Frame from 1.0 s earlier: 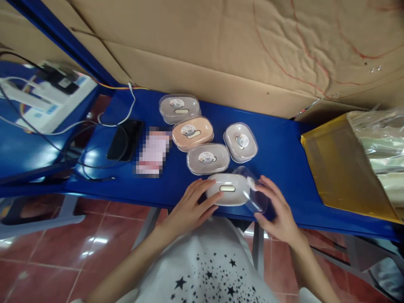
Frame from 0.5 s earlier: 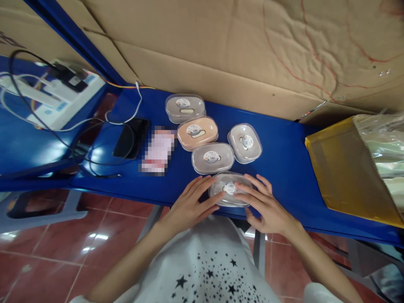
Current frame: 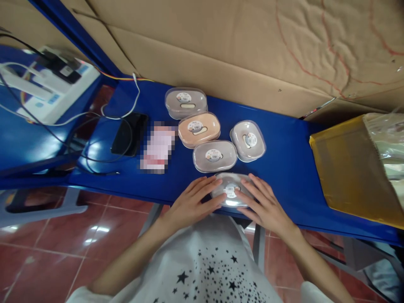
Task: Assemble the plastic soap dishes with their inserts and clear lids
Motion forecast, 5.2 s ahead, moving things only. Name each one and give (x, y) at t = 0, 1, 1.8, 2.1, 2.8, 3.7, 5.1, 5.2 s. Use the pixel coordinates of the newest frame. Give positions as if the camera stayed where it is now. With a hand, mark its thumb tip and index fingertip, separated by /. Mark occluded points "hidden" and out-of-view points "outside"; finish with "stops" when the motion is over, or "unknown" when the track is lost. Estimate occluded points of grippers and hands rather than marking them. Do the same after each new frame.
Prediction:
clear lid with sticker: (230, 190) (284, 166) (301, 144) stops
clear lid with sticker: (215, 156) (215, 156) (220, 163) (228, 161) (243, 130) stops
clear lid with sticker: (248, 140) (248, 140) (253, 144) (265, 134) (271, 123) stops
grey slotted soap dish: (230, 193) (284, 169) (300, 147) (300, 147) (300, 147) (300, 147) (291, 147) (292, 148)
grey slotted soap dish: (215, 157) (215, 157) (220, 168) (225, 170) (224, 170) (238, 128) (251, 111) (251, 111)
grey slotted soap dish: (247, 142) (247, 142) (247, 142) (247, 142) (263, 142) (298, 127) (298, 122) (298, 122)
left hand: (216, 202)/(226, 196) (204, 182)/(209, 167) (219, 180)/(220, 159) (229, 177)/(229, 156) (230, 187)/(230, 172) (240, 142)/(241, 138) (205, 142)/(204, 123) (203, 140)/(204, 123)
right hand: (240, 207)/(234, 192) (283, 183)/(293, 166) (255, 150)/(258, 135) (264, 143)/(262, 132) (253, 158)/(251, 146) (279, 140)/(280, 131) (281, 157)/(279, 147) (285, 155)/(283, 145)

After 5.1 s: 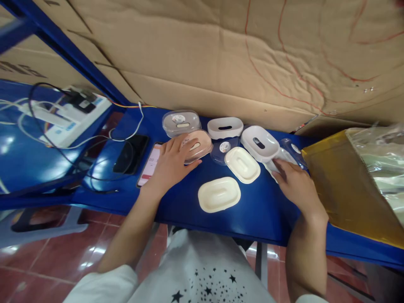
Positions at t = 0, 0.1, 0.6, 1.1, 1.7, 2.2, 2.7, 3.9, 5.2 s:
clear lid with sticker: (181, 121) (181, 121) (181, 121) (181, 121) (181, 121) (181, 121) (186, 119) (212, 128) hidden
grey slotted soap dish: (281, 162) (282, 163) (304, 146) (295, 145) stops
grey slotted soap dish: (182, 125) (182, 125) (182, 125) (182, 125) (182, 125) (182, 125) (182, 125) (190, 124) (216, 127)
peach slotted soap dish: (195, 146) (195, 146) (195, 146) (198, 152) (224, 149) (242, 147) (236, 151) stops
cream soap dish tray: (242, 165) (242, 165) (242, 165) (242, 165) (242, 165) (242, 165) (242, 165) (242, 165) (243, 182)
cream soap dish tray: hidden hidden hidden hidden hidden (240, 161) (223, 162) stops
left hand: (198, 159)/(198, 141) (197, 157)/(197, 142) (197, 145)/(201, 138) (204, 162)/(203, 152) (218, 157)/(219, 155) (234, 149)/(233, 149) (193, 129)/(195, 116) (188, 130)/(190, 126) (211, 168)/(219, 157)
right hand: (274, 171)/(272, 161) (277, 169)/(275, 159) (300, 157)/(305, 145) (281, 158)/(282, 144) (239, 176)/(236, 159) (249, 169)/(249, 155) (245, 173)/(243, 169) (243, 176)/(238, 170) (246, 175)/(237, 170)

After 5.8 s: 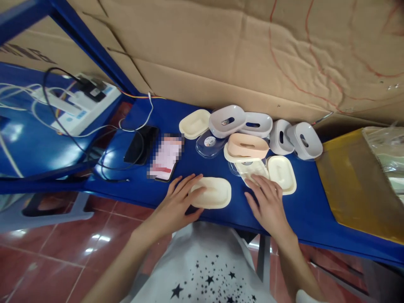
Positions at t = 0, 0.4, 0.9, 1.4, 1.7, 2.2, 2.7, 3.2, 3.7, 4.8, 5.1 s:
peach slotted soap dish: (247, 146) (247, 146) (247, 146) (247, 146) (247, 146) (247, 146) (247, 146) (246, 165) (222, 198) stops
cream soap dish tray: (210, 193) (219, 194) (218, 201) (220, 205) (222, 202) (219, 197) (220, 197) (219, 197) (220, 207) (220, 197) (218, 196)
cream soap dish tray: (254, 173) (255, 184) (245, 202) (224, 200) (246, 193) (266, 199) (261, 200) stops
left hand: (199, 204)/(207, 191) (208, 206)/(216, 191) (214, 212)/(220, 191) (207, 212)/(215, 197) (211, 213)/(219, 194) (206, 209)/(209, 202) (208, 209)/(214, 196) (208, 211)/(209, 186) (204, 209)/(211, 196) (206, 210)/(211, 201) (210, 213)/(212, 198)
right hand: (248, 194)/(244, 183) (256, 206)/(256, 198) (258, 226)/(253, 221) (240, 220)/(232, 216) (260, 215)/(256, 211) (271, 224)/(271, 219) (260, 171)/(260, 158) (256, 189)/(249, 183) (241, 217)/(225, 215) (232, 219)/(224, 215) (256, 181)/(251, 169)

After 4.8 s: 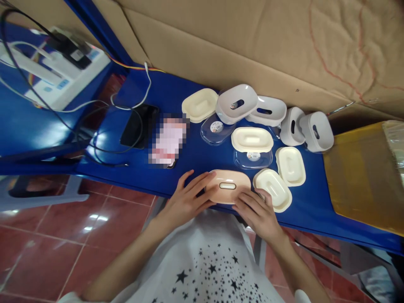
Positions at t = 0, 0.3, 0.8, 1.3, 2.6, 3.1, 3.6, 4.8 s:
clear lid with sticker: (253, 157) (253, 157) (250, 157) (230, 182) (211, 156) stops
grey slotted soap dish: (293, 126) (293, 126) (293, 126) (293, 126) (293, 126) (293, 126) (291, 126) (251, 191)
peach slotted soap dish: (228, 186) (227, 186) (228, 185) (229, 186) (212, 158) stops
cream soap dish tray: (273, 189) (273, 189) (273, 189) (273, 189) (274, 192) (274, 191) (280, 192) (258, 190)
left hand: (212, 198)/(218, 190) (218, 201)/(220, 187) (218, 198)/(223, 187) (218, 196)/(222, 178) (203, 174)/(206, 160) (203, 124)/(203, 112) (260, 204)/(263, 195) (236, 201)/(240, 192)
right hand: (238, 207)/(231, 203) (264, 172)/(260, 159) (254, 169)/(255, 150) (242, 200)/(239, 183) (276, 192)/(279, 179) (277, 185)/(277, 174) (282, 139)/(289, 129) (278, 198)/(272, 185)

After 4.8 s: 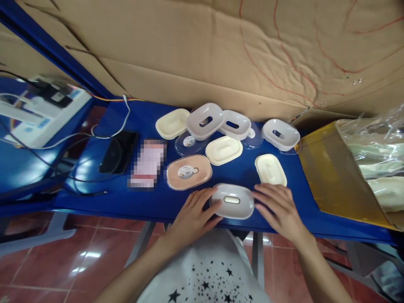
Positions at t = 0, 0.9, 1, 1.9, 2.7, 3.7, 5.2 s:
clear lid with sticker: (251, 135) (253, 154) (253, 169) (223, 202) (222, 201) (219, 205) (235, 158)
grey slotted soap dish: (234, 125) (234, 125) (234, 125) (234, 125) (234, 125) (237, 125) (262, 194)
grey slotted soap dish: (232, 201) (225, 200) (226, 200) (224, 204) (223, 202) (219, 206) (234, 160)
cream soap dish tray: (232, 200) (219, 200) (220, 199) hidden hidden hidden hidden
cream soap dish tray: (223, 150) (223, 150) (223, 150) (223, 150) (223, 150) (223, 150) (262, 196)
left hand: (219, 214)/(221, 203) (214, 215)/(215, 204) (214, 215)/(215, 201) (211, 219)/(214, 196) (210, 217)/(211, 194) (205, 221)/(202, 203) (222, 184)/(232, 171)
right hand: (258, 204)/(250, 193) (249, 162)/(257, 148) (250, 178)/(255, 163) (235, 218)/(225, 207) (237, 214)/(229, 194) (240, 135)/(235, 133) (271, 216)/(267, 205)

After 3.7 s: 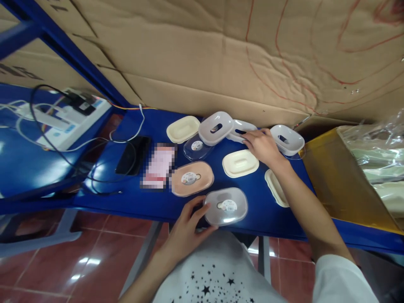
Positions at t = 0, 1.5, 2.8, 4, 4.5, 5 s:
clear lid with sticker: (226, 206) (240, 162) (228, 161) stops
clear lid with sticker: (198, 147) (198, 147) (200, 145) (226, 203) stops
grey slotted soap dish: (242, 131) (267, 196) (222, 201) (226, 205) stops
grey slotted soap dish: (225, 208) (240, 164) (228, 163) stops
cream soap dish tray: (241, 163) (268, 197) (225, 199) hidden hidden hidden
left hand: (212, 223)/(210, 205) (228, 186)/(238, 174) (209, 217)/(215, 209) (213, 217)/(219, 197) stops
right hand: (245, 140)/(240, 138) (276, 219)/(273, 207) (209, 156)/(191, 137) (227, 219)/(223, 192) (226, 219)/(223, 193) (225, 221)/(220, 195)

